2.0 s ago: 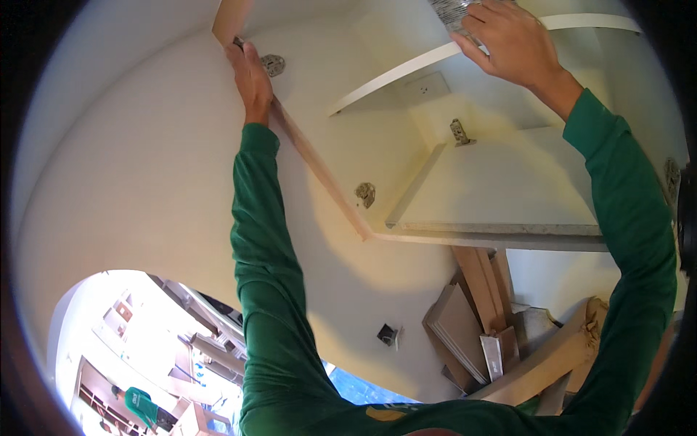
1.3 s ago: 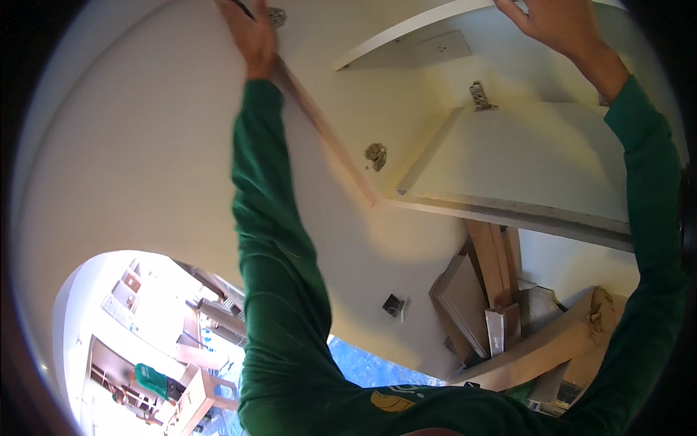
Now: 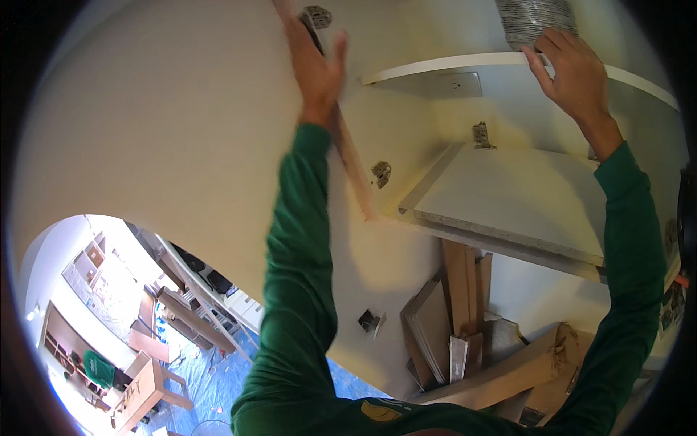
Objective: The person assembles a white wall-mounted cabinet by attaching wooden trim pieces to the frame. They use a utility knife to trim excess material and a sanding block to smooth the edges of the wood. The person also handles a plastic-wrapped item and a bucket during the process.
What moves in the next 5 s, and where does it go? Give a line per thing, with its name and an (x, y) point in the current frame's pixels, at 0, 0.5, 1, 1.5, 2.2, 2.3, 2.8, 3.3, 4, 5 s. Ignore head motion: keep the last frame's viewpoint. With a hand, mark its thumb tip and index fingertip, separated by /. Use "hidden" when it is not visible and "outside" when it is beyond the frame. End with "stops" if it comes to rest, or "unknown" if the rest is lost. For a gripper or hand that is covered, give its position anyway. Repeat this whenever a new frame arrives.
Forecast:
folded worn sandpaper: (311, 35) (305, 17) (369, 175) (359, 146) (383, 202) (383, 216) (402, 305) (307, 41) (347, 71) (344, 60)
left hand: (351, 38)/(295, 16) (321, 17)/outside (382, 188)/(356, 161) (373, 150)/(344, 121) (391, 218)/(375, 192) (389, 234)/(377, 209) (390, 312)/(396, 300) (373, 416)/(366, 407) (365, 427)/(368, 430) (363, 432)/(366, 435)
right hand: (530, 49)/(542, 46) (531, 50)/(542, 48) (531, 56)/(546, 56) (526, 57)/(541, 59) (537, 50)/(545, 44) (536, 50)/(539, 37) (397, 326)/(369, 295) (323, 27)/(308, 32) (379, 71)/(340, 83) (375, 52)/(332, 67)

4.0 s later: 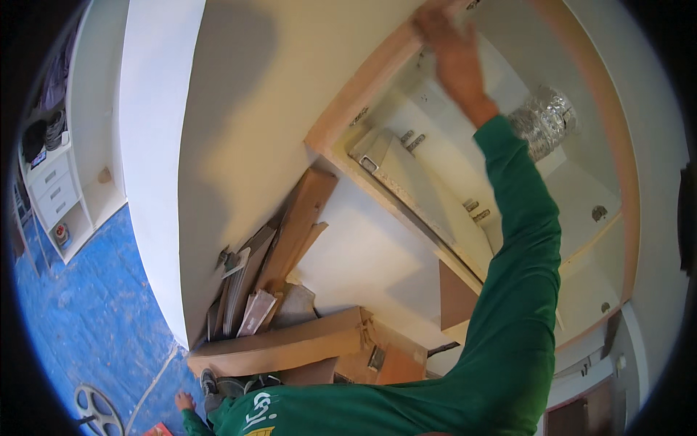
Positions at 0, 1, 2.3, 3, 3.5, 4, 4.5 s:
folded worn sandpaper: (423, 26) (437, 23) (421, 11) (447, 1) (377, 73) (433, 19) (424, 28)
right hand: (437, 53)/(407, 25) (456, 47)/(427, 16) (459, 28)/outside (475, 15)/outside (423, 79)/(379, 59) (451, 43)/(420, 19) (445, 47)/(419, 15)

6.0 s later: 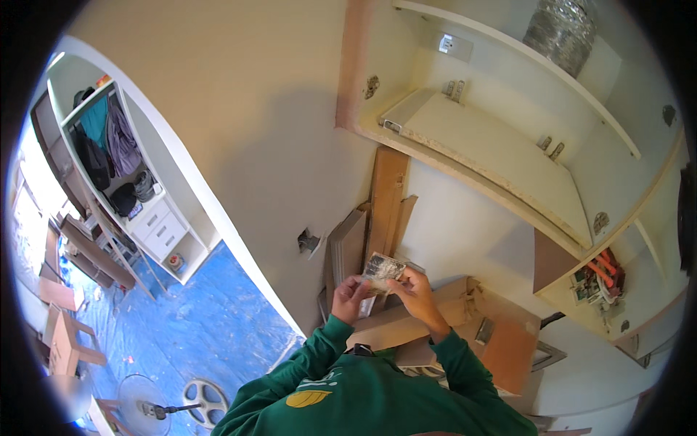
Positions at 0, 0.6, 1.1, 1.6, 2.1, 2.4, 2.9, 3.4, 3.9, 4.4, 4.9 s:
folded worn sandpaper: (387, 271) (382, 291) (345, 105) (354, 93) (355, 52) outside outside (358, 7) (357, 2) (349, 152) (344, 126)
left hand: (367, 283)/(369, 280) (384, 309)/(388, 274) (341, 110)/(342, 81) (358, 106)/(348, 75) (368, 68)/(349, 34) outside outside (368, 24)/outside (370, 12)/outside (349, 171)/(345, 147) (346, 138)/(336, 116)
right hand: (388, 283)/(388, 273) (389, 305)/(385, 297) (517, 100)/(518, 92) (481, 118)/(482, 111) (464, 128)/(466, 122) (465, 128)/(465, 121) (458, 126)/(460, 126) (463, 128)/(467, 130) (466, 126)/(467, 126) stops

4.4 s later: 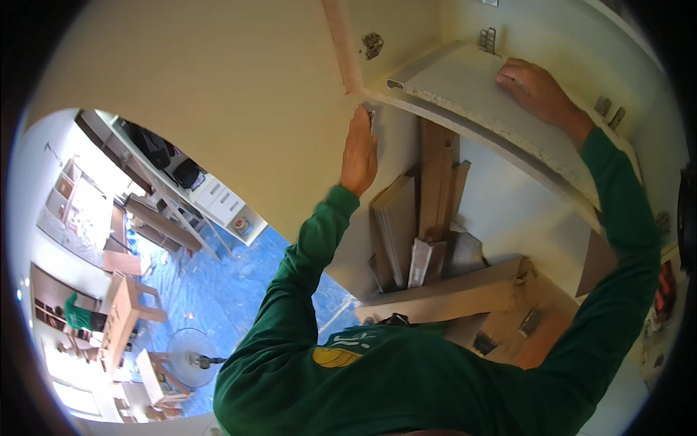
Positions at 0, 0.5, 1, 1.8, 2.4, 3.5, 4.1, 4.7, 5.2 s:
folded worn sandpaper: (369, 118) (353, 91) (359, 77) (357, 102) (364, 97) (368, 88) (368, 46) (369, 82) (362, 56)
left hand: (371, 138)/(363, 112) (358, 104)/(342, 83) (376, 82)/(356, 58) (363, 109)/(351, 88) (381, 101)/(360, 83) (356, 101)/(355, 61) (355, 71)/(352, 28) (356, 95)/(356, 53) (347, 80)/(351, 35)

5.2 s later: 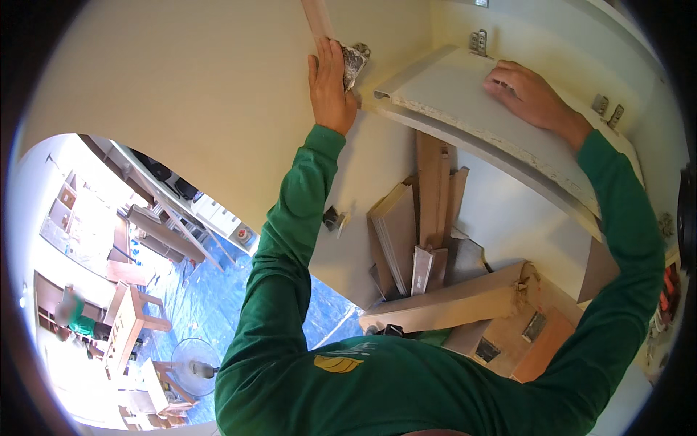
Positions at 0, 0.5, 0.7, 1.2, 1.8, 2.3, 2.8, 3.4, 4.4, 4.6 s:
folded worn sandpaper: (351, 65) (352, 80) (357, 84) (343, 66) (350, 96) (348, 80) (340, 74) (354, 100) (340, 56) (371, 146)
left hand: (337, 90)/(337, 45) (346, 103)/(331, 61) (347, 104)/(335, 62) (338, 90)/(331, 45) (338, 103)/(336, 63) (342, 95)/(334, 55) (336, 93)/(325, 52) (344, 106)/(335, 66) (330, 65)/(320, 33) (359, 162)/(355, 130)

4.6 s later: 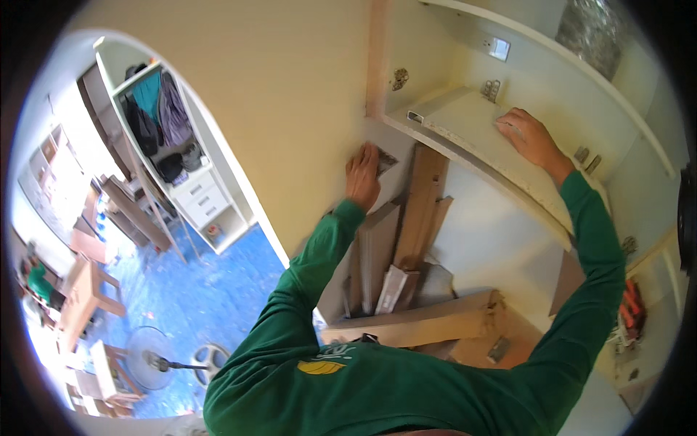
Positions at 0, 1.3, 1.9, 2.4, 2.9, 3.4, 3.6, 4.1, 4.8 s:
folded worn sandpaper: (382, 161) (356, 284) (373, 126) (348, 92) outside outside outside (389, 21) (389, 203)
left hand: (367, 174)/(371, 144) (346, 289)/(343, 282) (295, 323)/(292, 318) (284, 328)/(281, 332) (356, 221)/(351, 222) (356, 230)/(352, 232) (352, 241)/(349, 243) (299, 340)/(299, 346) (284, 365)/(288, 373)
right hand: (506, 128)/(504, 122) (352, 289)/(344, 271) (376, 143)/(373, 120) (347, 107)/(354, 82) outside outside outside unknown

